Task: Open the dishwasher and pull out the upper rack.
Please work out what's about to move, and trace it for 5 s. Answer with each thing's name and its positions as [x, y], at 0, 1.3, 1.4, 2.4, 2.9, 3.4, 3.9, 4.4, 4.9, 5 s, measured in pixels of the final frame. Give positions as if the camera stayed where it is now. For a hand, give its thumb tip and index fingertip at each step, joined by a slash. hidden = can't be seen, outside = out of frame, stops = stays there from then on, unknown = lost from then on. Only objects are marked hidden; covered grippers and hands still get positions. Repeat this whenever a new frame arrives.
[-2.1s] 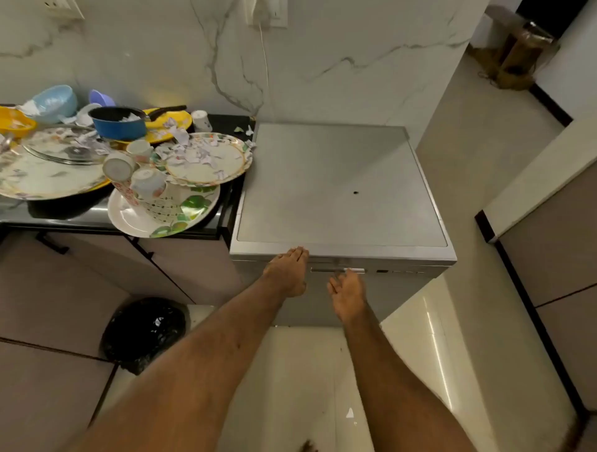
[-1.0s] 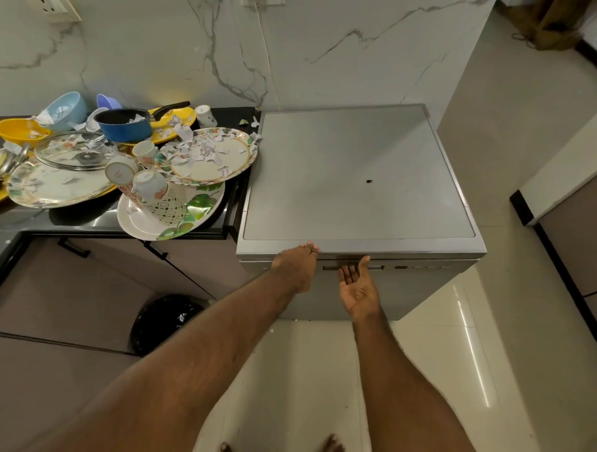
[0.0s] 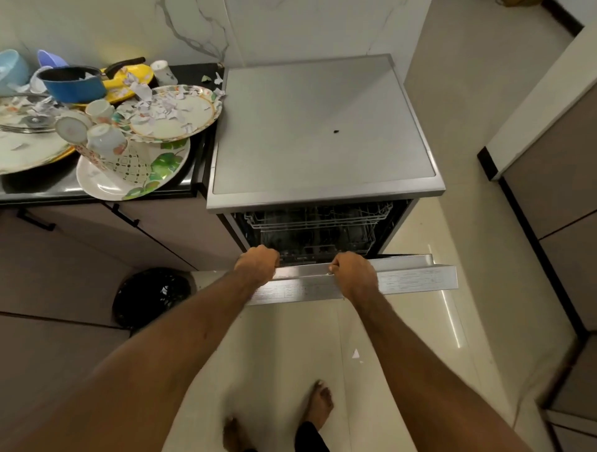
dishwasher door: [326, 278] [331, 332] [331, 335] [329, 329] [324, 332] stops
upper wire dishwasher rack: [317, 216] [317, 216] [317, 216] [317, 216] [317, 216] [317, 216] [315, 213] [318, 215] [322, 241] [323, 246]
left hand: [269, 269]/[272, 267] [290, 414]/[301, 361] [291, 416]/[304, 367] [296, 421]/[298, 373] [293, 386]/[292, 338] [290, 307]/[283, 271] [302, 259]/[298, 226] [305, 257]/[298, 229] [309, 315]/[299, 294] [308, 328]/[298, 308]
right hand: [335, 266]/[335, 269] [341, 393]/[333, 357] [341, 398]/[332, 360] [335, 408]/[338, 368] [314, 370]/[334, 327] [311, 299]/[332, 272] [333, 243]/[344, 216] [342, 249]/[346, 223] [358, 315]/[358, 288] [359, 328]/[359, 300]

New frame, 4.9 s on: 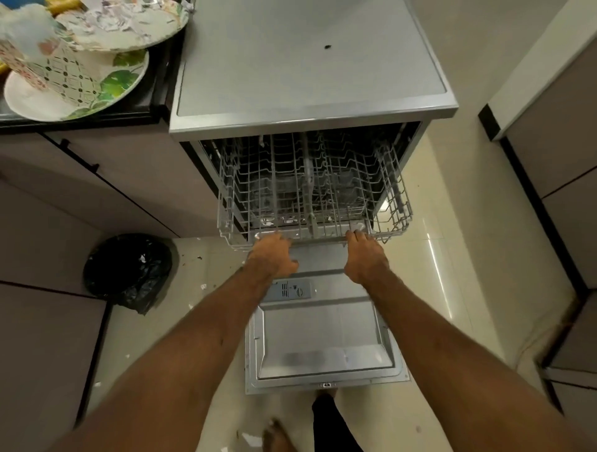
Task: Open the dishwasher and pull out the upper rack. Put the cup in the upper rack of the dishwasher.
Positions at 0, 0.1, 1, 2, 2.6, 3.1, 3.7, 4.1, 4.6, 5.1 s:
upper wire dishwasher rack: [312, 186] [313, 192] [316, 242] [311, 228] stops
small white cup: [30, 30] [30, 30] [30, 30] [30, 30] [30, 30] [30, 30] [30, 30] [30, 29] [36, 30] outside
left hand: [297, 264]/[286, 244] [296, 278]/[285, 258] [296, 367]/[296, 334] [149, 215]/[100, 149] outside outside outside [2, 29]/outside [15, 32]/[1, 38] outside
right hand: [353, 264]/[352, 235] [355, 277]/[354, 247] [364, 373]/[365, 327] [185, 203]/[199, 148] outside outside outside/[9, 8] [1, 29]/outside [17, 46]/[40, 10] outside

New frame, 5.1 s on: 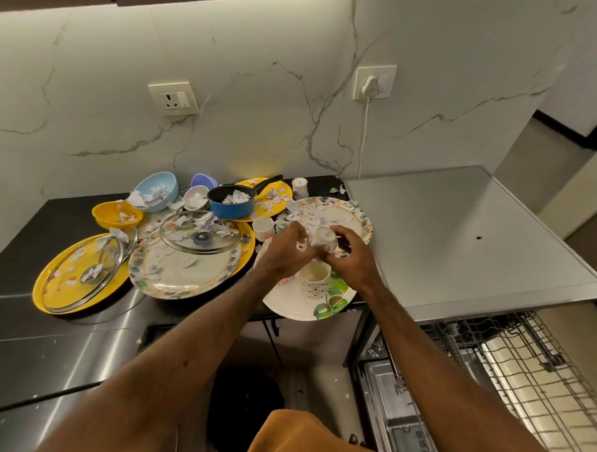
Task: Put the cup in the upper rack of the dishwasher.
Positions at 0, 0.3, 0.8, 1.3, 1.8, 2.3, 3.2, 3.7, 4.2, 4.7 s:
small white cup: [324, 240] [350, 240] [420, 296] [489, 337] [482, 353] [445, 345] [439, 347] stops
small white cup: [277, 252] [277, 252] [277, 252] [277, 252] [277, 252] [277, 252] [277, 252] [277, 252] [277, 252] [291, 249]
left hand: [327, 245]/[309, 237] [351, 245]/[340, 227] [422, 309]/[419, 287] [467, 320]/[474, 304] [442, 304]/[485, 301] [449, 301]/[490, 300] [442, 305]/[484, 301] [443, 306]/[465, 299] [372, 293]/[377, 266] [301, 287]/[313, 242]
right hand: [320, 254]/[334, 230] [342, 253]/[363, 232] [409, 308]/[434, 287] [482, 344]/[503, 324] [475, 355]/[491, 344] [442, 349]/[457, 338] [445, 355]/[453, 340] [479, 324]/[481, 327] [403, 297]/[405, 295] [356, 280]/[358, 280]

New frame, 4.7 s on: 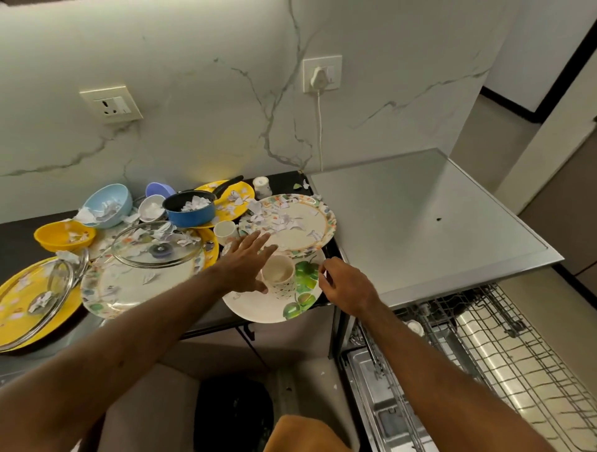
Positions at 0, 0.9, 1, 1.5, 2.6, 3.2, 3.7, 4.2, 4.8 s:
small white cup: [254, 252] [277, 243] [297, 245] [410, 277] [437, 348] [429, 348] [421, 345] [429, 344] [423, 328]
left hand: [266, 290]/[275, 242] [277, 261]/[288, 217] [295, 262]/[306, 215] [399, 294]/[415, 256] [414, 294]/[456, 277] [412, 297]/[454, 277] [411, 300]/[453, 278] [405, 301]/[453, 278] [377, 304]/[401, 288]
right hand: [319, 276]/[322, 275] [272, 260]/[288, 222] [287, 260]/[306, 219] [405, 294]/[434, 254] [430, 357]/[445, 341] [420, 354]/[439, 345] [417, 354]/[430, 342] [427, 349]/[433, 341] [421, 342]/[426, 333]

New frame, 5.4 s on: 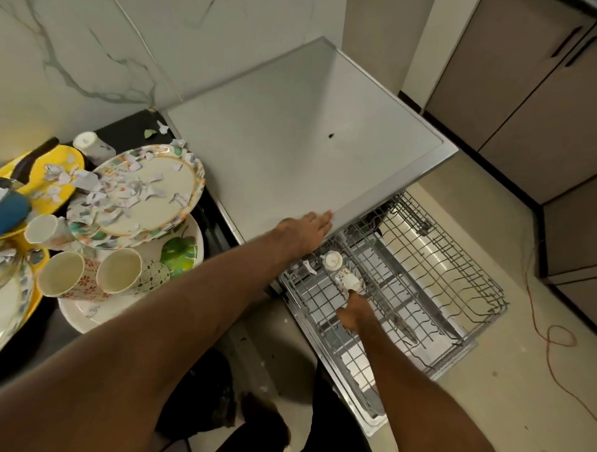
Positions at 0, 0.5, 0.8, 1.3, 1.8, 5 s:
left hand: [288, 250]/[331, 214] [285, 247]/[330, 212] [284, 254]/[330, 211] [295, 246]/[331, 212] [295, 247]/[332, 212] [303, 246]/[335, 211]
right hand: [341, 314]/[350, 295] [341, 305]/[355, 285] [344, 303]/[352, 276] [353, 293]/[347, 265] [339, 286]/[350, 265] [330, 262]/[329, 240]

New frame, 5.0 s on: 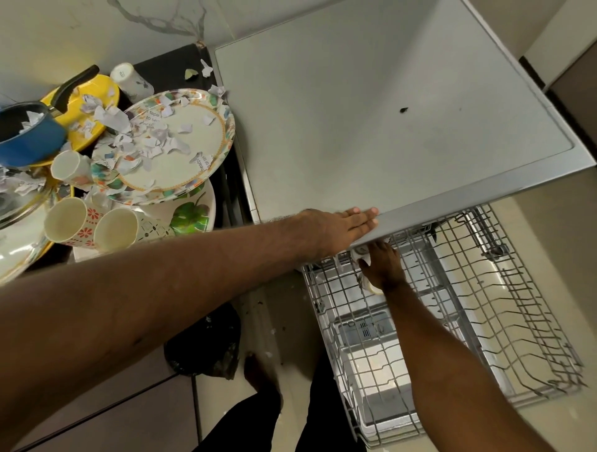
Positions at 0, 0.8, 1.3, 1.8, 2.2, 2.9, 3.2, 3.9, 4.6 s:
green lattice-patterned mug: [131, 231] [131, 231] [131, 231] [131, 231] [147, 232] [342, 302] [357, 312] [337, 285] [329, 282]
left hand: [327, 247]/[378, 216] [325, 250]/[373, 227] [228, 264]/[240, 214] [121, 271]/[136, 209] [123, 265]/[137, 202] [281, 303]/[316, 246] [260, 260]/[306, 244] [281, 255]/[314, 237] [283, 264]/[313, 238]
right hand: [360, 264]/[366, 238] [362, 280]/[365, 271] [293, 256]/[295, 250] [199, 255]/[203, 252] [173, 253]/[182, 240] [364, 311]/[351, 296] [354, 317]/[383, 299] [323, 300]/[342, 265] [321, 299]/[343, 262]

